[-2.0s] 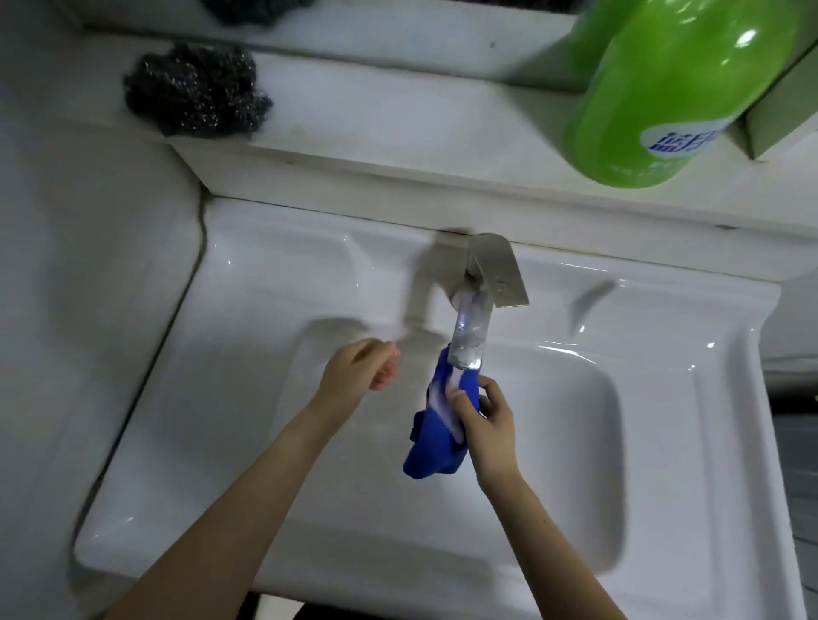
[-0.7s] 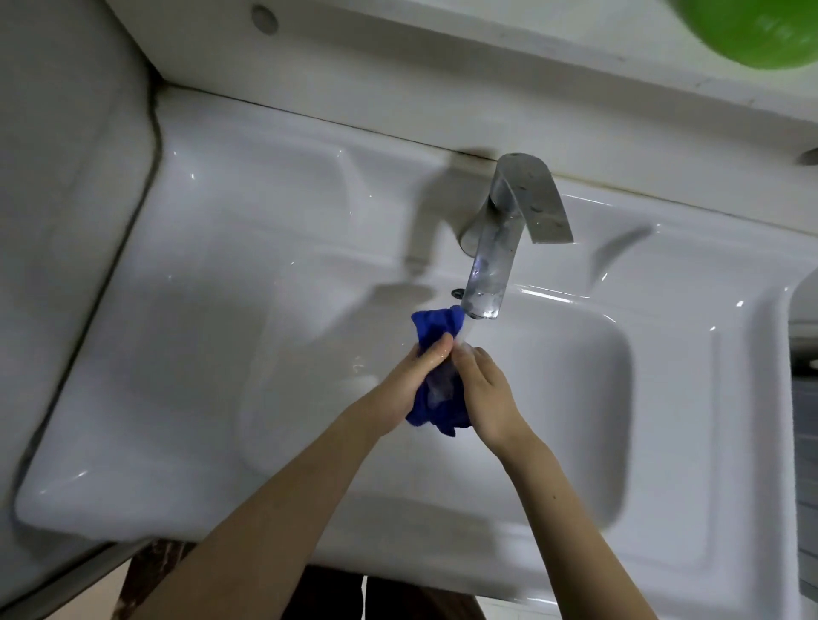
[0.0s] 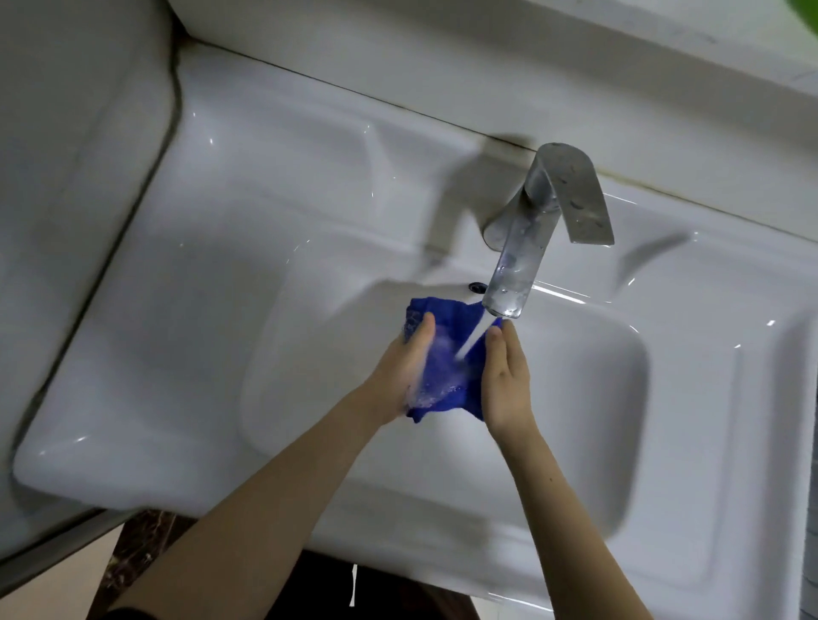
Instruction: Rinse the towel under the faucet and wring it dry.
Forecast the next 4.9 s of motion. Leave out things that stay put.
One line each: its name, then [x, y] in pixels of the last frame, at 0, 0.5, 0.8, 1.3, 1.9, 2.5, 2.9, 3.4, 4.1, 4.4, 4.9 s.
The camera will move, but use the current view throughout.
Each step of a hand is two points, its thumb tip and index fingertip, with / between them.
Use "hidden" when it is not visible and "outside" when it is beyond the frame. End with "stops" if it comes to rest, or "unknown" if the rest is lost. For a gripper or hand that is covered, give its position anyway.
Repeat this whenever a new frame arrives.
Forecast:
blue towel: [449, 359] [429, 379] [434, 376] [435, 384] [425, 338] [458, 397] [433, 373] [464, 373] [454, 383] [411, 398] [344, 466]
metal faucet handle: [578, 194] [578, 194] [578, 194] [578, 194] [578, 194] [578, 194] [578, 194] [578, 194] [578, 194] [581, 193] [583, 220]
left hand: [435, 319]/[456, 331] [442, 329]/[448, 348] [434, 330]/[444, 349] [436, 310]/[441, 340] [372, 291]/[398, 313] [466, 318]/[476, 340] [434, 310]/[440, 333] [450, 330]/[464, 360] [426, 330]/[433, 360] [395, 308]/[388, 361] [307, 343]/[347, 390]
right hand: [487, 331]/[477, 349] [443, 332]/[435, 356] [440, 338]/[445, 363] [447, 343]/[454, 377] [475, 309]/[458, 334] [473, 356]/[475, 391] [442, 333]/[446, 363] [472, 330]/[472, 339] [492, 344]/[480, 372] [599, 305]/[635, 237] [555, 348]/[562, 303]

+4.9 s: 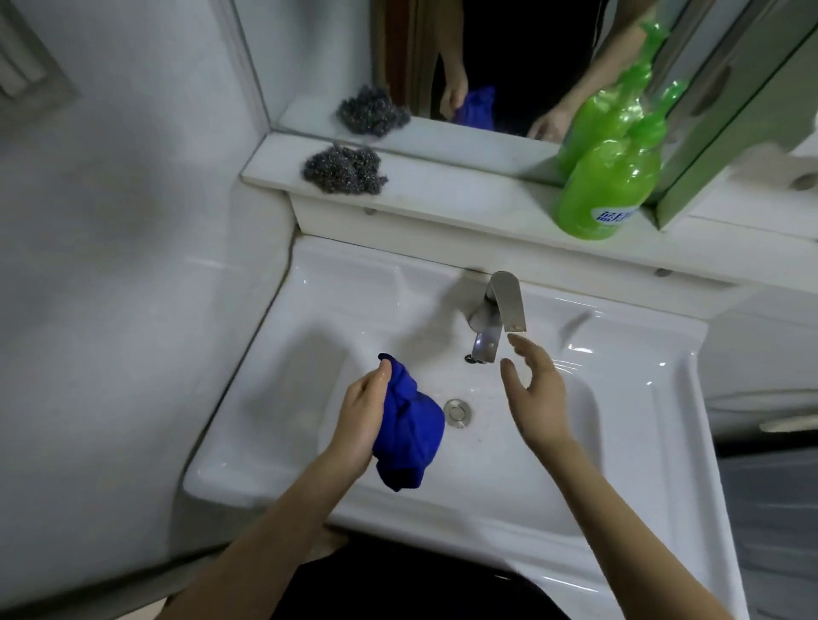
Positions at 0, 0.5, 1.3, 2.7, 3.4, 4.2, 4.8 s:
blue towel: [406, 426] [438, 423] [463, 437] [485, 394] [468, 415] [449, 402] [444, 404]
left hand: [387, 360]/[405, 388] [444, 355]/[427, 387] [413, 390]/[458, 377] [433, 405]/[473, 347] [427, 385]/[438, 378] [426, 412]/[442, 385] [455, 370]/[448, 363]
right hand: [508, 364]/[508, 342] [458, 386]/[426, 390] [438, 432]/[434, 433] [472, 399]/[465, 406] [458, 454]/[472, 442] [458, 426]/[468, 409] [448, 426]/[464, 394]

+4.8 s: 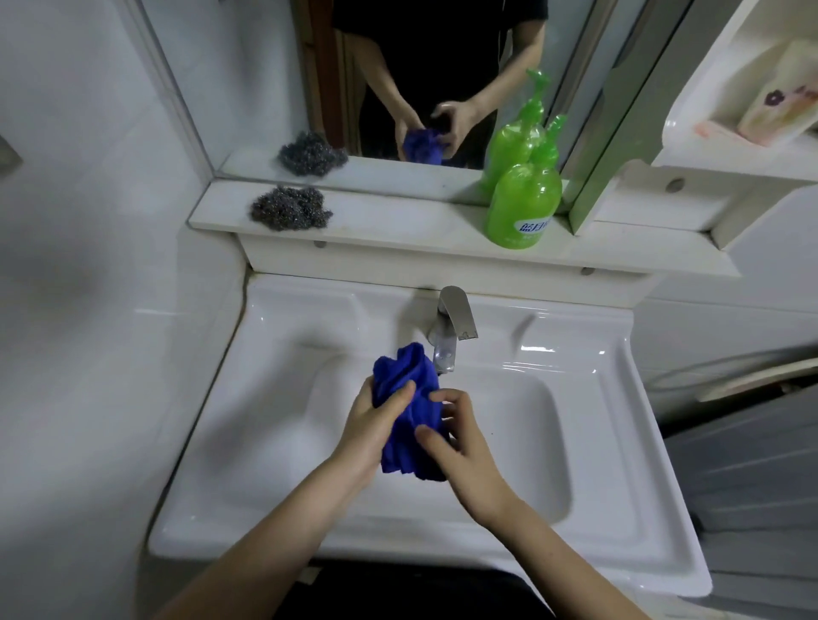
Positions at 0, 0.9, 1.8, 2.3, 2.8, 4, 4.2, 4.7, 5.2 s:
blue towel: [409, 413] [413, 388] [424, 382] [420, 407] [442, 407] [399, 405] [388, 392] [423, 414] [483, 481]
left hand: [415, 380]/[409, 375] [417, 402]/[417, 369] [345, 349]/[359, 349] [373, 386]/[371, 364] [419, 422]/[422, 426] [373, 332]/[389, 348] [342, 303]/[359, 315] [331, 378]/[342, 380] [371, 467]/[374, 464]
right hand: [414, 432]/[426, 401] [448, 366]/[428, 381] [519, 346]/[500, 362] [460, 361]/[447, 382] [477, 355]/[479, 376] [467, 409]/[445, 400] [476, 394]/[473, 405] [477, 393]/[484, 422] [492, 430]/[496, 462]

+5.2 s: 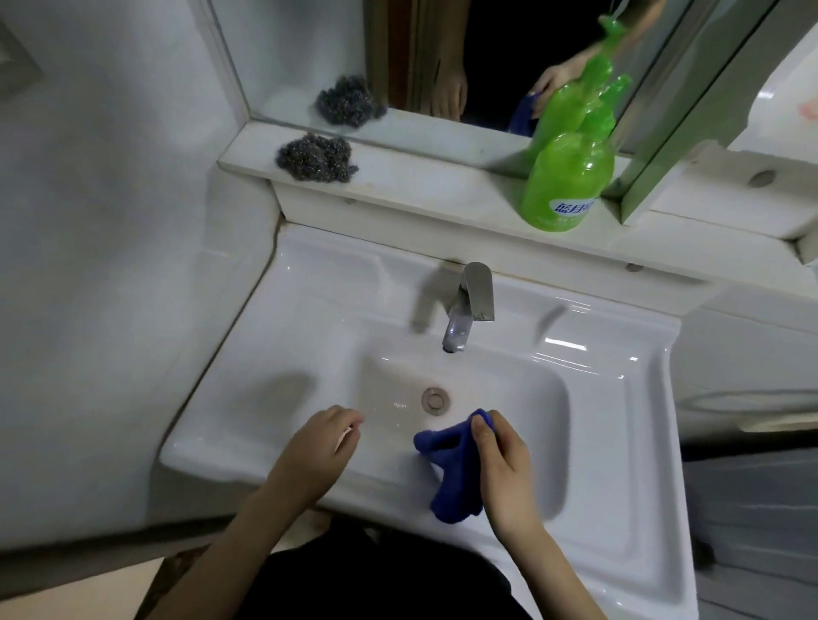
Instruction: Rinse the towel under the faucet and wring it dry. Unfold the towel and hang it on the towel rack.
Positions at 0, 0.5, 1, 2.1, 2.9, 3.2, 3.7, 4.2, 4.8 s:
blue towel: [458, 467] [439, 586] outside outside outside outside outside outside outside
left hand: [358, 429]/[363, 427] [322, 448]/[335, 451] outside outside outside outside [808, 579]/outside outside outside
right hand: [479, 419]/[475, 452] [526, 573]/[470, 568] outside outside outside outside outside outside outside

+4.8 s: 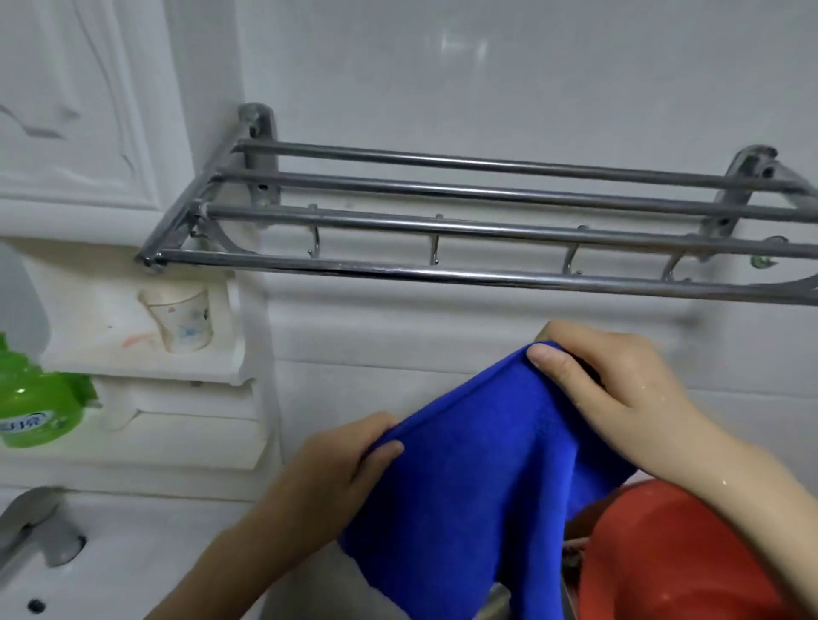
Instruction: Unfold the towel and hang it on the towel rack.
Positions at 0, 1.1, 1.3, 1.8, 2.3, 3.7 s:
blue towel: [479, 486] [462, 309] [454, 305] [464, 346] [467, 355] [452, 345]
left hand: [405, 440]/[401, 467] [389, 159]/[375, 168] [396, 152]/[377, 155] [374, 225]/[353, 210] [371, 244]/[364, 235] [319, 225]/[319, 231]
right hand: [539, 347]/[545, 376] [548, 147]/[585, 161] [545, 132]/[583, 152] [555, 220]/[574, 211] [556, 258]/[567, 259] [611, 240]/[597, 248]

